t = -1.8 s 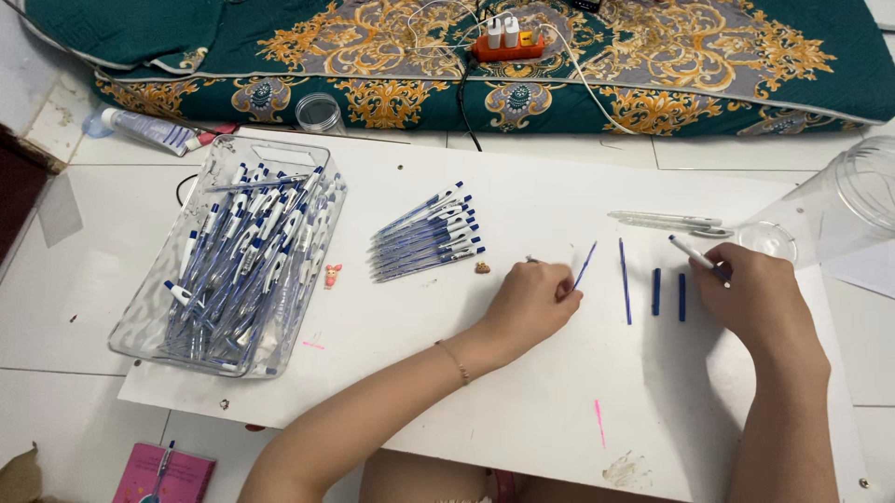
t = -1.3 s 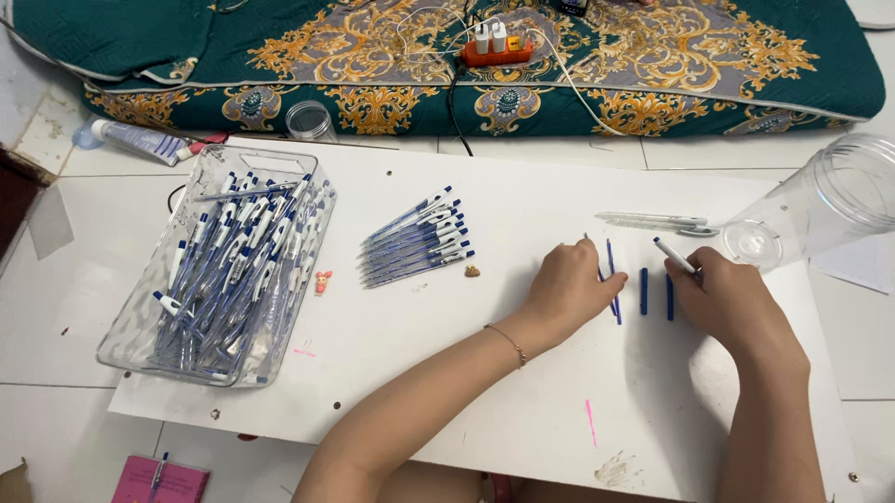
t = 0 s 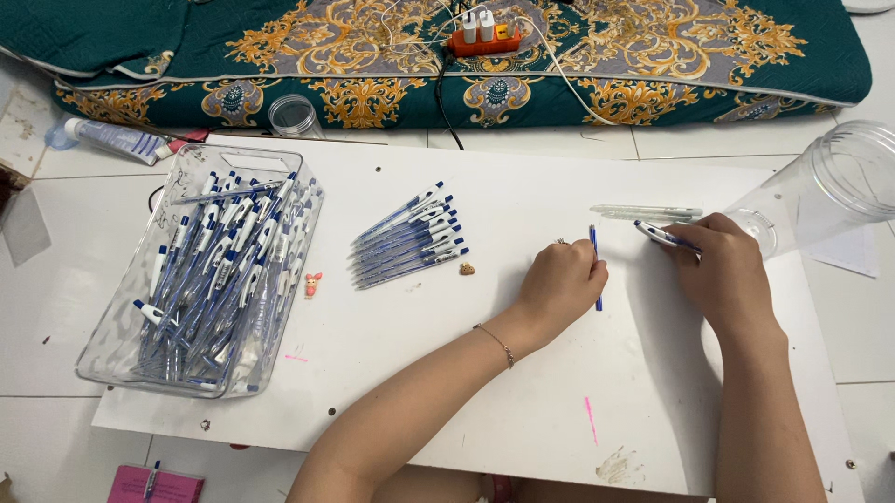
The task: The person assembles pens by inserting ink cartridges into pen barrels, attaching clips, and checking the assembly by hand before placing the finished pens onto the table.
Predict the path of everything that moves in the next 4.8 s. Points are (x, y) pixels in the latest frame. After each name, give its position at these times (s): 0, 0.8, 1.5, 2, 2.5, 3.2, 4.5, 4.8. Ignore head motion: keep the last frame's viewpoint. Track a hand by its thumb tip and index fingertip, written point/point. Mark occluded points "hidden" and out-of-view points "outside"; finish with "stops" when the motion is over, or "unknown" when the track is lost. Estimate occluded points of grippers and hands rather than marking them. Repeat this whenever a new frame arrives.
blue and white click pen: (671, 239) (683, 244) (705, 253) (725, 250) (685, 260) (690, 256) (631, 336) (597, 357)
short dark blue pen plunger: (668, 242) (670, 240) (694, 252) (697, 251) (668, 260) stops
short dark blue pen plunger: hidden (673, 247) (696, 258) (700, 265) (671, 266) stops
clear pen barrel with white clip: (413, 270) (413, 270) (413, 270) (413, 270) (413, 270) (412, 270) (488, 314) (501, 327)
left hand: (593, 262)/(577, 278) (598, 261)/(584, 276) (595, 261)/(581, 278) (597, 260)/(580, 276) (597, 260)/(580, 278) (453, 258)/(445, 248) (492, 278)/(510, 260) (503, 283)/(515, 275)
right hand: (679, 246)/(667, 229) (685, 260)/(673, 236) (718, 263)/(710, 248) (733, 271)/(717, 241) (689, 271)/(680, 259) (701, 261)/(689, 233) (555, 306)/(564, 293) (519, 328)/(522, 320)

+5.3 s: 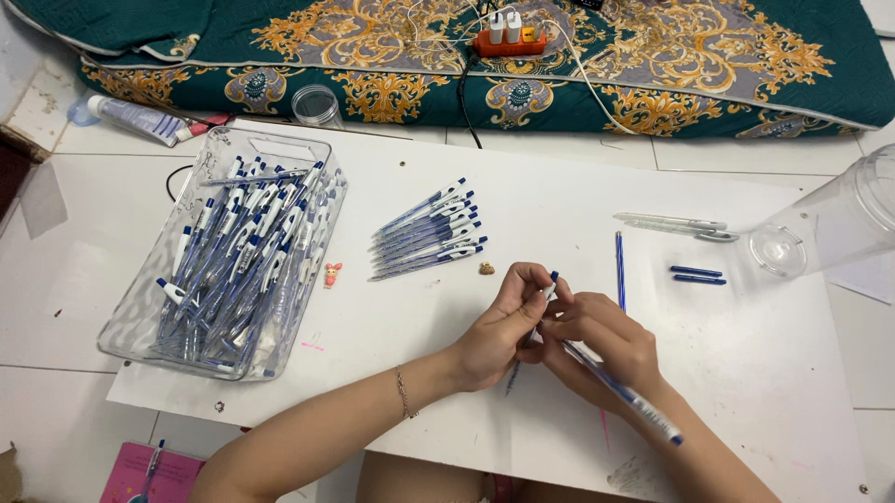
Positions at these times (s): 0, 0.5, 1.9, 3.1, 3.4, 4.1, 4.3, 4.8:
blue and white click pen: (615, 387) (640, 321) (864, 278) (713, 277) (723, 265) (674, 293) (750, 288) (703, 277)
clear pen barrel with white clip: (531, 330) (553, 320) (556, 353) (578, 262) (577, 260) (620, 299) (698, 284) (681, 308)
short dark blue pen plunger: hidden hidden (795, 239) (708, 278) stops
left hand: (542, 291)/(549, 285) (558, 319)/(568, 309) (550, 296)/(556, 300) (548, 301)/(567, 293) (553, 310)/(567, 299) (559, 319)/(583, 323) (556, 319)/(582, 329) (557, 322)/(574, 331)
right hand: (541, 336)/(545, 334) (575, 299)/(566, 299) (834, 228)/(829, 238) (711, 289)/(698, 286) (708, 272)/(717, 269) (639, 272)/(600, 283) (725, 261)/(674, 277) (651, 265)/(630, 269)

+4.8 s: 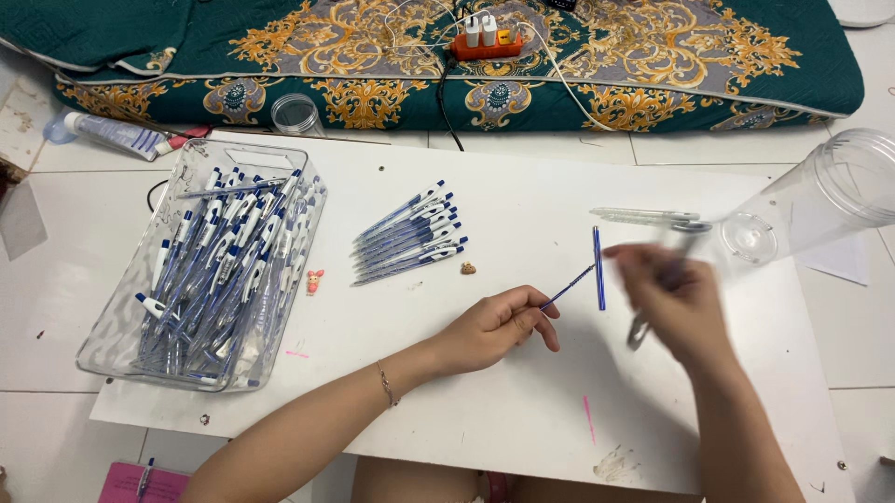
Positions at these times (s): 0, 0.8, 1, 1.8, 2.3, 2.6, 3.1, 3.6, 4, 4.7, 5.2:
blue and white click pen: (674, 263) (871, 244) outside (660, 235) (645, 250) (649, 249) (684, 267) (691, 288) (690, 286) (654, 254) (645, 274)
thin blue ink refill: (597, 268) (597, 268) (597, 268) (597, 268) (594, 267) (592, 279) (592, 286) (590, 302) (593, 312) stops
thin blue ink refill: (600, 268) (600, 268) (600, 268) (600, 268) (597, 267) (595, 278) (595, 285) (593, 299) (596, 310) stops
short dark blue pen plunger: (674, 266) (674, 266) (674, 266) (674, 266) (674, 266) (674, 266) (667, 266) (671, 295) (675, 302) (681, 307) (685, 310)
short dark blue pen plunger: (677, 273) (677, 273) (677, 273) (677, 273) (677, 273) (677, 273) (670, 270) (674, 300) (677, 308) (683, 312) (688, 316)
clear pen barrel with white clip: (654, 293) hidden hidden (659, 220) (650, 231) stops
short dark blue pen plunger: (673, 261) (673, 261) (673, 261) (673, 261) (673, 261) (673, 261) (665, 260) (669, 291) (673, 298) (678, 301) (682, 304)
thin blue ink refill: (566, 289) (571, 262) (582, 259) (581, 263) (588, 269) (588, 282) (588, 291) (586, 306) (590, 315) stops
clear pen barrel with white clip: (408, 268) (408, 268) (408, 268) (408, 268) (408, 268) (408, 268) (408, 268) (408, 268) (408, 268) (413, 265) (511, 305)
left hand: (536, 314)/(553, 322) (584, 308)/(576, 291) (592, 311)/(584, 291) (587, 311)/(610, 278) (585, 310)/(591, 295) (576, 310)/(590, 305) (580, 315)/(587, 313) (578, 329)/(585, 328) (587, 331)/(612, 320) (420, 272)/(436, 267) (530, 272)/(522, 267)
right hand: (624, 254)/(605, 258) outside/(872, 263) outside/(890, 200) (687, 243)/(685, 194) (677, 249)/(649, 225) (685, 249)/(651, 226) (683, 280)/(669, 255) (685, 306)/(682, 297) (677, 314)/(683, 289) (648, 268)/(644, 271) (600, 279)/(589, 283)

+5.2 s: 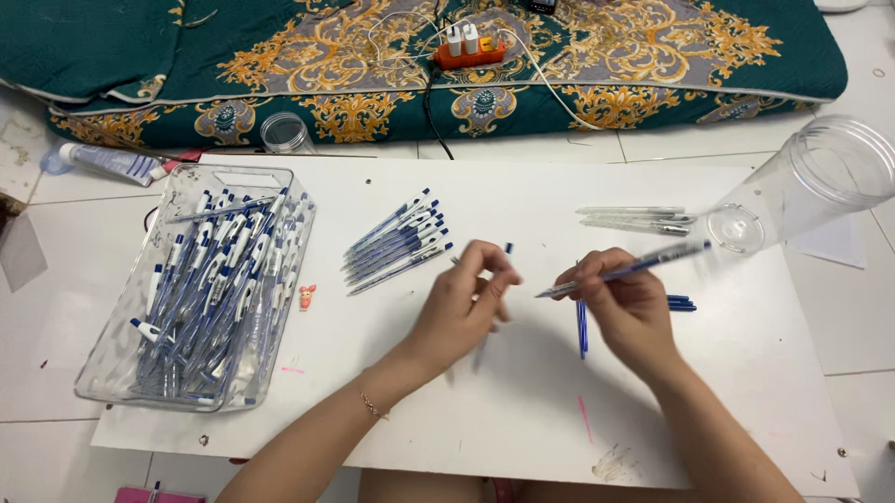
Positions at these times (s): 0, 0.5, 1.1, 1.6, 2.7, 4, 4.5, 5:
blue and white click pen: (625, 270) (604, 315) (603, 326) (587, 356) (617, 271) (694, 262) (672, 282) (643, 297)
clear pen barrel with white clip: (492, 307) (520, 297) (517, 304) (516, 307) (533, 323) (547, 237) (558, 240) (559, 235)
left hand: (511, 274)/(503, 270) (533, 304)/(522, 267) (532, 310)/(526, 253) (528, 313)/(525, 249) (526, 340)/(556, 298) (494, 268)/(509, 261) (503, 273)/(511, 260) (511, 282)/(522, 268)
right hand: (582, 277)/(572, 281) (547, 297)/(548, 299) (552, 304)/(551, 306) (531, 319)/(529, 318) (561, 277)/(565, 283) (689, 275)/(673, 277) (665, 290)/(666, 300) (603, 282)/(588, 246)

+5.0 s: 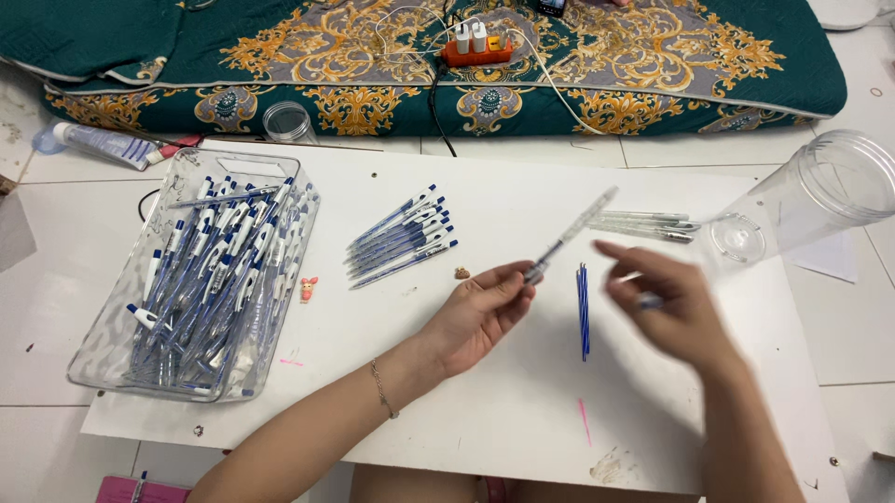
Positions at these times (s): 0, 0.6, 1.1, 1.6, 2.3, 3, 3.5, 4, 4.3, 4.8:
blue and white click pen: (650, 299) (707, 272) (657, 295) (870, 247) (664, 264) (658, 253) (655, 255) (639, 264) (676, 253) (632, 337)
clear pen barrel with white clip: (571, 235) (711, 230) (719, 309) (676, 281) (636, 254) (643, 249) (642, 238) stops
thin blue ink refill: hidden (559, 294) (568, 297) (553, 301) (563, 320) (570, 311) (575, 321) stops
clear pen barrel with white clip: (404, 265) (404, 265) (404, 265) (404, 265) (404, 265) (404, 265) (404, 265) (401, 267) (407, 278) (523, 315)
left hand: (519, 280)/(529, 266) (539, 310)/(562, 303) (543, 315)/(556, 303) (543, 342)/(548, 324) (541, 346)/(559, 336) (561, 363)/(560, 363) (563, 364)/(570, 350) (421, 268)/(427, 254) (423, 275)/(429, 264) (519, 294)/(542, 297)
right hand: (611, 283)/(598, 247) (662, 248)/(645, 233) (600, 269)/(601, 269) (886, 202)/(880, 208) (667, 272)/(662, 246) (681, 266)/(655, 241) (684, 270)/(663, 234) (654, 270)/(634, 237) (677, 251)/(644, 220) (587, 307)/(573, 311)

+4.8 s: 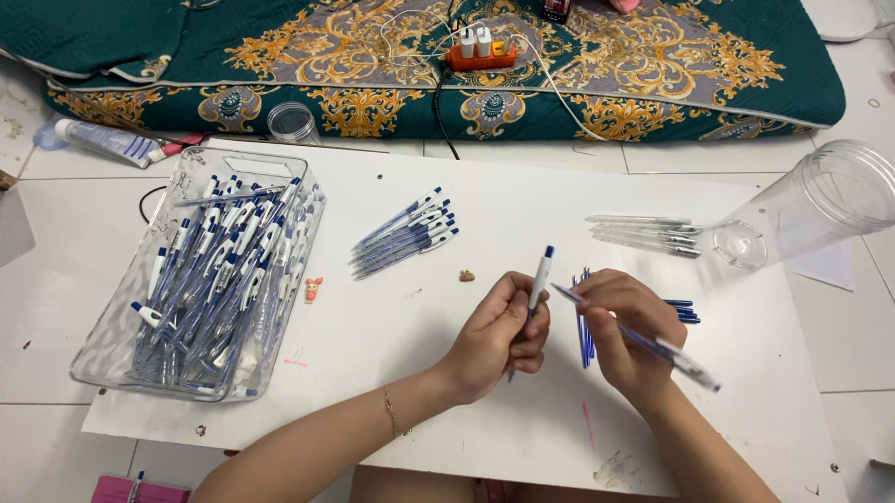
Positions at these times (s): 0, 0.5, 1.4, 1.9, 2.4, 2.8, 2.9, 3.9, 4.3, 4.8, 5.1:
blue and white click pen: (636, 337) (628, 347) (628, 362) (657, 300) (699, 271) (699, 274) (689, 279) (592, 317) (708, 277) (629, 295) hidden
clear pen barrel with white clip: (529, 313) (524, 309) (532, 314) (562, 323) (560, 328) (553, 328) (536, 334) (599, 291) (688, 268) (651, 266) hidden
left hand: (523, 293)/(546, 296) (516, 288)/(537, 293) (523, 301)/(544, 310) (542, 316)/(581, 303) (547, 326)/(578, 319) (560, 334)/(558, 338) (554, 329)/(552, 330) (543, 301)/(563, 299) (544, 309)/(565, 325) (545, 312)/(565, 316) (538, 322)/(558, 331)
right hand: (592, 306)/(578, 310) (580, 314)/(569, 321) (568, 320)/(562, 332) (592, 288)/(582, 291) (685, 276)/(686, 289) (685, 285)/(680, 288) (685, 297)/(669, 291) (561, 305)/(559, 278) (673, 257)/(652, 274) (592, 285)/(591, 287) unknown

